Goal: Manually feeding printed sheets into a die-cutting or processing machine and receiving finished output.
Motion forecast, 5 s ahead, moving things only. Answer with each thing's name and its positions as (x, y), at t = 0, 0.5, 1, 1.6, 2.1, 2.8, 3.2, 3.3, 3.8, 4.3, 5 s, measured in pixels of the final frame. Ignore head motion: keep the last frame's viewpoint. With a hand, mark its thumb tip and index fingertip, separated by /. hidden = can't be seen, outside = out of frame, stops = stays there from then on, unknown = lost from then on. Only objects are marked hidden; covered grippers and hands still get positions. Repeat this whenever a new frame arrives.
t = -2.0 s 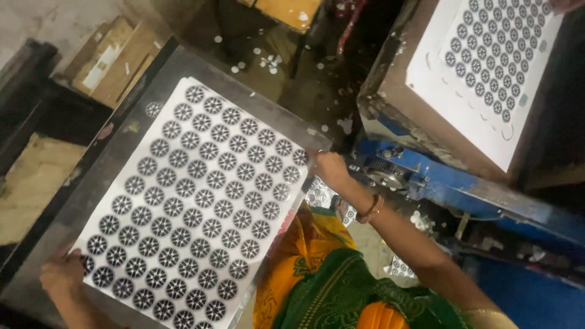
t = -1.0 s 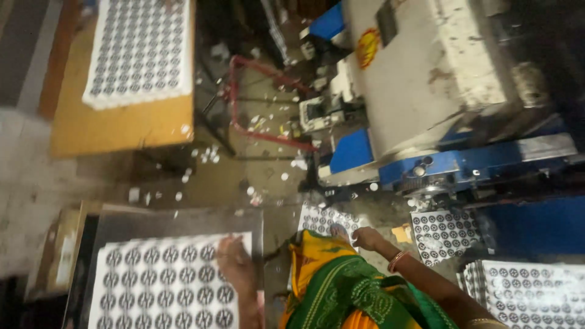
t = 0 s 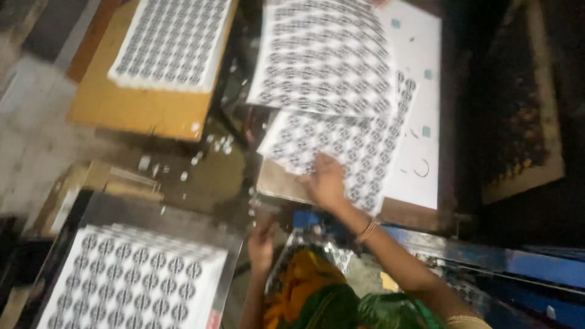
white sheet printed with black wheels: (338, 146) (136, 294) outside outside (134, 268) (134, 268) hidden hidden hidden hidden hidden
white sheet printed with black wheels: (324, 55) (324, 55) hidden hidden hidden (247, 203) outside outside outside outside outside
white sheet printed with black wheels: (175, 32) (175, 32) (175, 32) (175, 32) (175, 32) (175, 32) hidden hidden hidden hidden (371, 152)
left hand: (270, 227)/(270, 216) outside outside outside (196, 250)/(186, 241) (198, 259)/(197, 253) outside outside outside (115, 316)/(100, 315) (284, 228)/(282, 217)
right hand: (304, 175)/(319, 158) (224, 274)/(218, 263) (213, 290)/(195, 269) (224, 275)/(216, 253) (473, 127)/(459, 136) (252, 258)/(244, 239) (195, 312)/(184, 301) (191, 313)/(181, 300) (230, 272)/(218, 241) (285, 239)/(284, 230) (331, 167)/(339, 159)

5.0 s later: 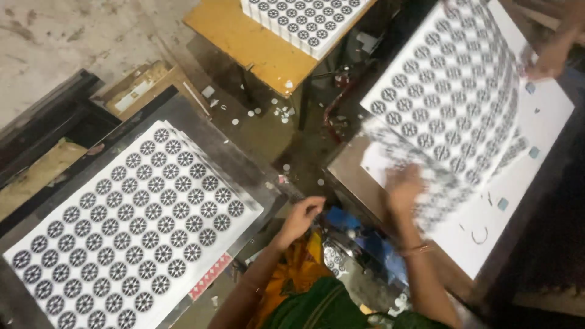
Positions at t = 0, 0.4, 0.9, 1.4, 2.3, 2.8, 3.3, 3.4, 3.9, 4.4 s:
white sheet printed with black wheels: (439, 178) (219, 183) (130, 234) (140, 234) (122, 295) outside outside outside outside hidden
white sheet printed with black wheels: (448, 91) (448, 91) (448, 91) (448, 91) (448, 91) (344, 167) (118, 204) (69, 232) (66, 235) (107, 228)
left hand: (319, 205)/(322, 195) (156, 215)/(147, 213) (67, 286)/(58, 291) (75, 273)/(59, 275) unknown
right hand: (390, 173)/(401, 170) (257, 207)/(254, 194) (193, 184)/(195, 178) (202, 154)/(213, 147) (336, 137)/(338, 126) (314, 197)/(326, 177) (242, 221)/(240, 205) (221, 229)/(219, 214) (227, 211)/(226, 174) (257, 207)/(248, 171)

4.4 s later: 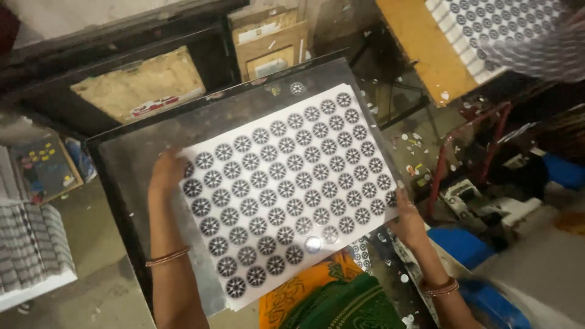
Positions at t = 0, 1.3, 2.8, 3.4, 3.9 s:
white sheet printed with black wheels: (285, 187) (328, 191) (363, 184) (363, 184) hidden
white sheet printed with black wheels: (539, 50) (539, 50) (539, 50) (453, 201) (278, 197)
right hand: (388, 221)/(401, 185) (384, 184)/(390, 194) outside (465, 244)/(466, 226) (368, 236)/(369, 208)

